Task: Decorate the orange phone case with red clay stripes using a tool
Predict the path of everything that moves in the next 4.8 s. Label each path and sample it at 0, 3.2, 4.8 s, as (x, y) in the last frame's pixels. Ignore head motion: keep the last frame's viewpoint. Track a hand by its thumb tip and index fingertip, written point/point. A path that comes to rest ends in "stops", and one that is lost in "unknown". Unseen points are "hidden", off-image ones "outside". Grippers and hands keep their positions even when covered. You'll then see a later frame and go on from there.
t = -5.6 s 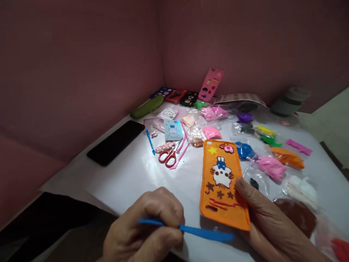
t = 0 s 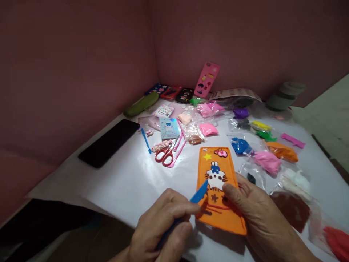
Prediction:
blue plastic sculpting knife: (184, 215) (175, 200) (175, 200)
left hand: (182, 226)/(200, 219) outside outside

